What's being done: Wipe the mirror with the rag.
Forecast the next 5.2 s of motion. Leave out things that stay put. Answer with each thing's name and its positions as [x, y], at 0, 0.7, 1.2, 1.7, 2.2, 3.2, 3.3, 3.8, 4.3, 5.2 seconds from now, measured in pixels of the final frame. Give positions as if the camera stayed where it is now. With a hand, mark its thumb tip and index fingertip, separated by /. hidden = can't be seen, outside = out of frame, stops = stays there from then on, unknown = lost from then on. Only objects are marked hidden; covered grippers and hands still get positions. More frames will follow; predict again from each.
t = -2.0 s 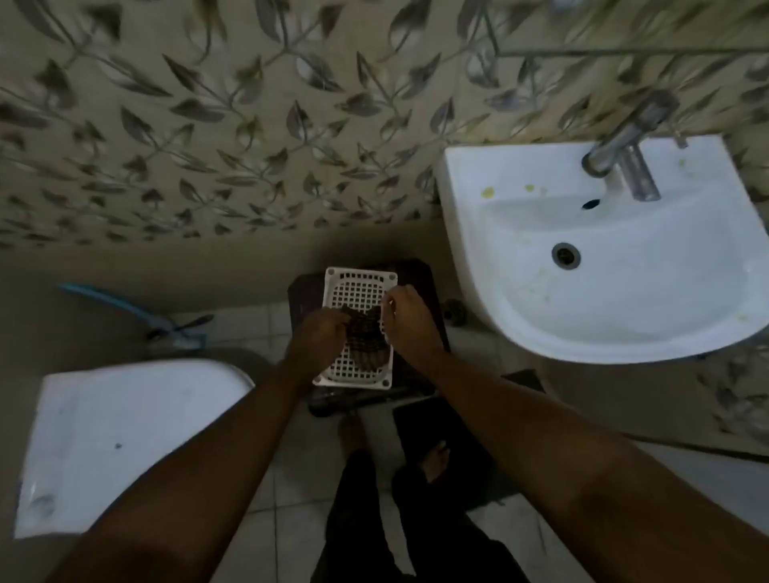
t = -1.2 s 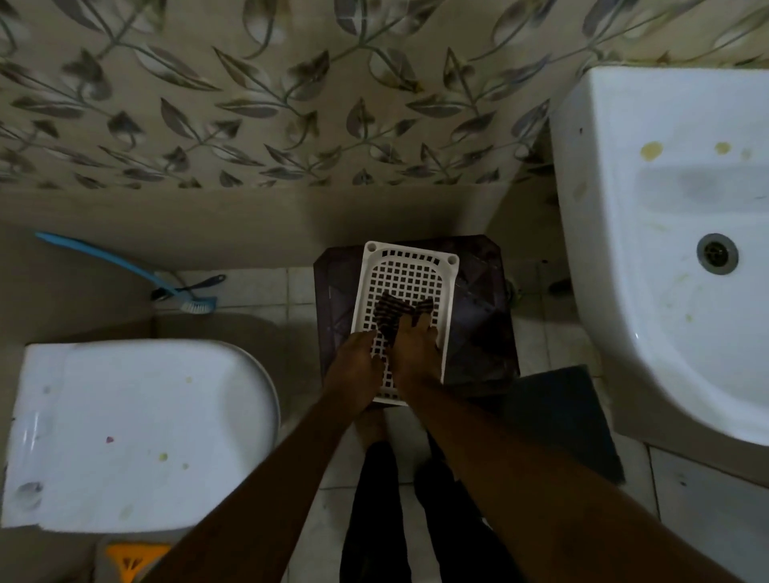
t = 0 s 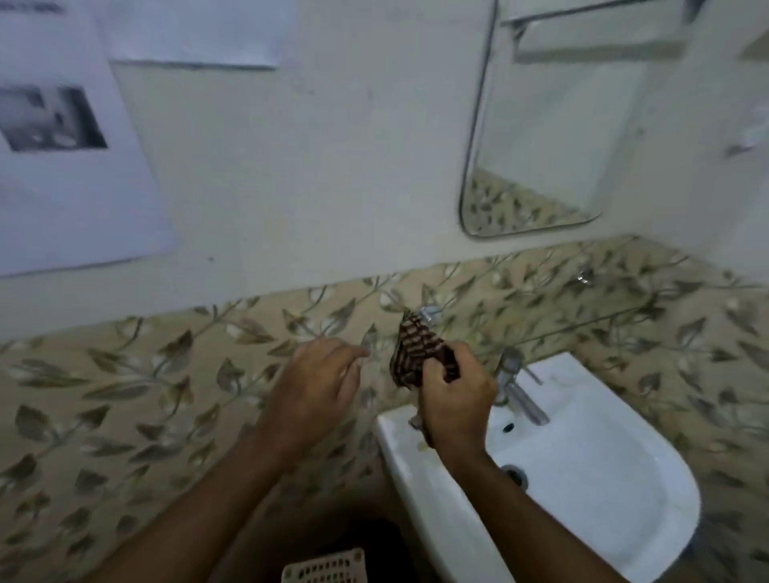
brown striped rag: [417, 357] [651, 105] [572, 1] outside outside outside outside [679, 15] [551, 47] [536, 71]
left hand: [355, 357]/[365, 351] [552, 58]/[556, 68] outside outside outside outside outside outside outside outside
right hand: [435, 363]/[432, 364] [666, 90]/[655, 82] [532, 7]/outside outside outside outside [520, 4]/outside [682, 6]/[695, 5] [513, 78]/[531, 28] [498, 97]/[526, 50]

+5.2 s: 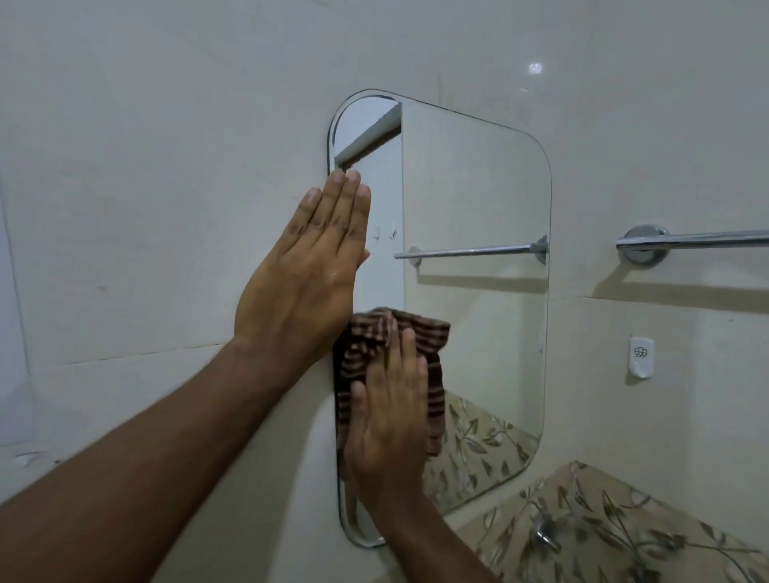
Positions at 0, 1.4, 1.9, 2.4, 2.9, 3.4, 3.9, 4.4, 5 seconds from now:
brown striped rag: [394, 367] [487, 419] [493, 435] [540, 411] [378, 420] [414, 155] [480, 161] [455, 192] [512, 263]
left hand: [355, 241]/[353, 179] [355, 245]/[356, 185] [339, 248]/[373, 197] [337, 253]/[372, 197] [332, 244]/[360, 186] [359, 235]/[343, 170] [364, 242]/[345, 173] [365, 243]/[351, 174] [373, 246]/[353, 175]
right hand: [365, 382]/[385, 334] [477, 427]/[497, 405] [482, 438]/[506, 431] [535, 415]/[557, 410] [360, 422]/[389, 375] [394, 156]/[405, 104] [463, 152]/[482, 114] [434, 186]/[456, 154] [503, 255]/[525, 241]

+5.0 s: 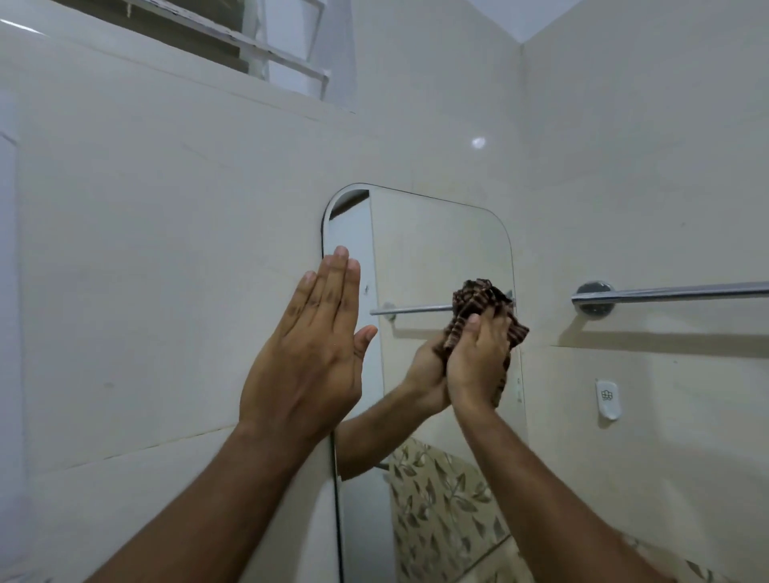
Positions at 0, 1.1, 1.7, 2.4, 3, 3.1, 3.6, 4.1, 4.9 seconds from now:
brown striped rag: [485, 322] [431, 333] [491, 357] [386, 425] [513, 395] [513, 416] [376, 526] [500, 441] [410, 527]
left hand: [367, 322]/[347, 260] [356, 319]/[351, 262] [357, 321]/[347, 265] [365, 321]/[354, 263] [360, 322]/[354, 268] [359, 321]/[354, 267] [361, 321]/[353, 268] [358, 330]/[351, 290] [357, 475]/[340, 419]
right hand: [477, 315]/[494, 301] [413, 333]/[428, 301] [482, 367]/[498, 342] [352, 456]/[353, 406] [508, 402]/[525, 382] [506, 424]/[524, 409] [358, 567]/[356, 507] [496, 452]/[508, 426] [399, 561]/[403, 504]

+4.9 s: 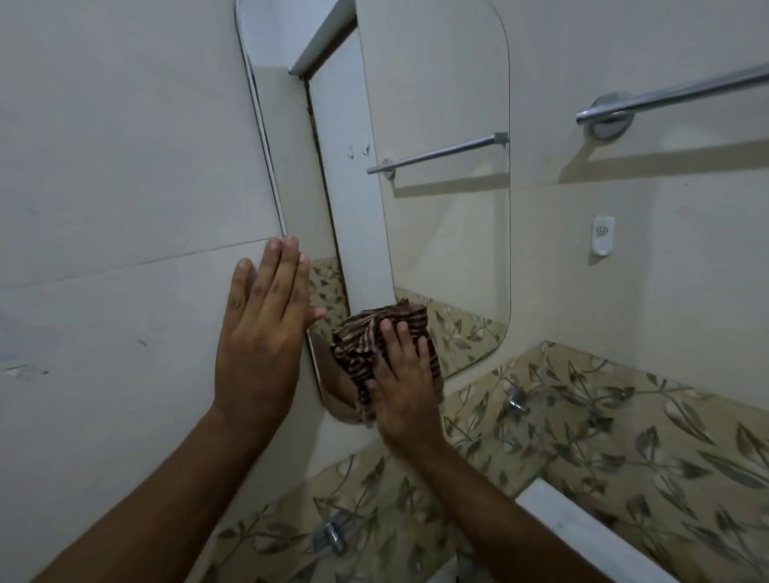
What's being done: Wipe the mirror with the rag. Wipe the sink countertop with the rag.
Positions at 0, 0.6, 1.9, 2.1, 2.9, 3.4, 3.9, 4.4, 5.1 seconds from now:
brown striped rag: [382, 349] [479, 313] [353, 394] [367, 418] outside [412, 496] [415, 501] [508, 434] [546, 397]
left hand: [316, 301]/[296, 253] [314, 306]/[298, 256] [305, 319]/[299, 262] [284, 362]/[286, 284] outside outside/[358, 552] [378, 530]/[372, 502] [453, 501]/[454, 485] [442, 507]/[441, 490]
right hand: [372, 373]/[375, 332] [472, 320]/[489, 307] [371, 441]/[328, 389] [401, 458]/[356, 411] outside [415, 518]/[409, 480] [380, 554]/[380, 512] [504, 443]/[504, 421] [543, 403]/[560, 391]

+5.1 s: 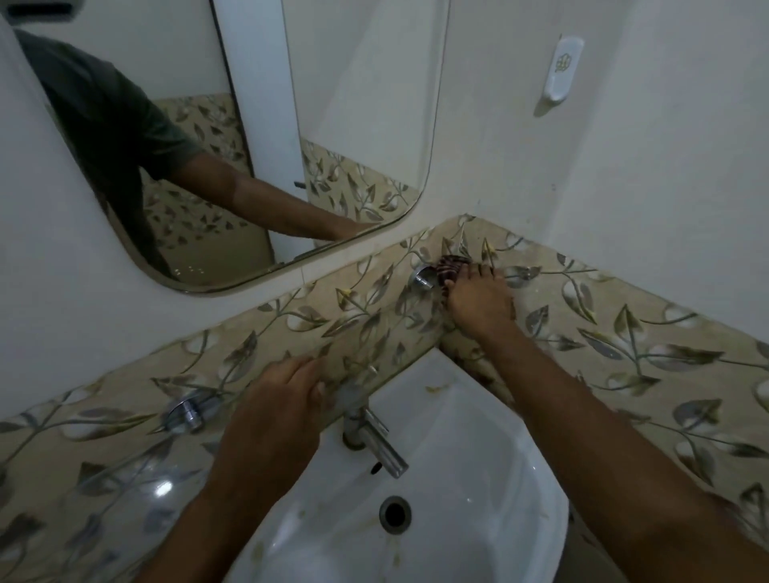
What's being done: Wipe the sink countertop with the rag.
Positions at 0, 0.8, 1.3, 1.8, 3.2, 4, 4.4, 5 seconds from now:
brown striped rag: [457, 273] [241, 427] [111, 519] [118, 530] [263, 492] [417, 348] [463, 309] [267, 504]
left hand: [317, 384]/[323, 365] [51, 544]/[85, 490] outside/[11, 545] outside [231, 440]/[241, 428] [352, 391]/[352, 385] [309, 402]/[311, 390] [164, 470]/[177, 449]
right hand: [452, 279]/[471, 268] [241, 449]/[254, 415] outside/[60, 541] outside/[74, 539] [272, 453]/[228, 446] [441, 336]/[412, 326] [479, 314]/[461, 294] [291, 457]/[246, 466]

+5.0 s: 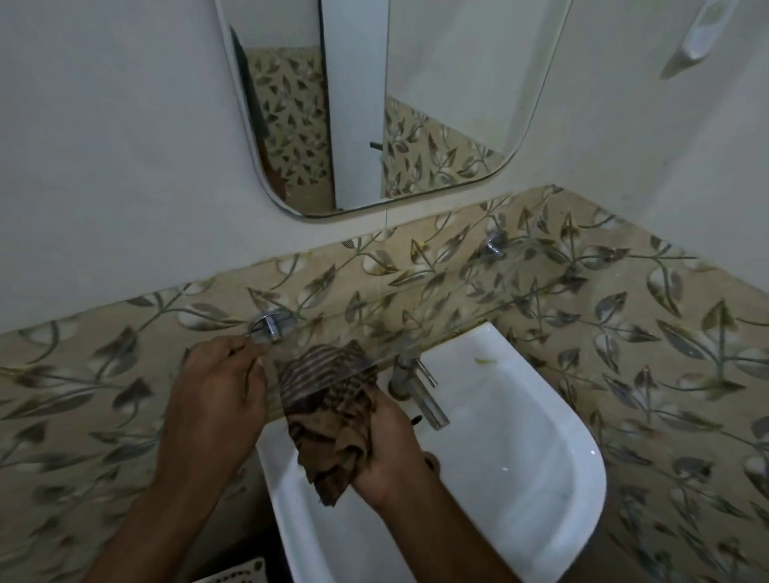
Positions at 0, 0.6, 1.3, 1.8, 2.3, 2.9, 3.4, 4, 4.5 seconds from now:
brown striped rag: [328, 415] [406, 306] [247, 387] [272, 412] [255, 447] [300, 398] [336, 399] [277, 436] [332, 506]
left hand: [252, 365]/[260, 353] [209, 388]/[222, 373] [146, 395]/[165, 373] [137, 388]/[160, 370] [226, 394]/[230, 373] [231, 386]/[234, 361] [242, 379]/[249, 353] [232, 386]/[235, 363] [178, 470]/[184, 448]
right hand: [353, 381]/[314, 380] [394, 314]/[399, 306] [260, 402]/[252, 387] [177, 437]/[170, 412] [260, 404]/[237, 402] [312, 361]/[290, 369] [341, 379]/[351, 382] [299, 394]/[264, 411] [334, 473]/[322, 473]

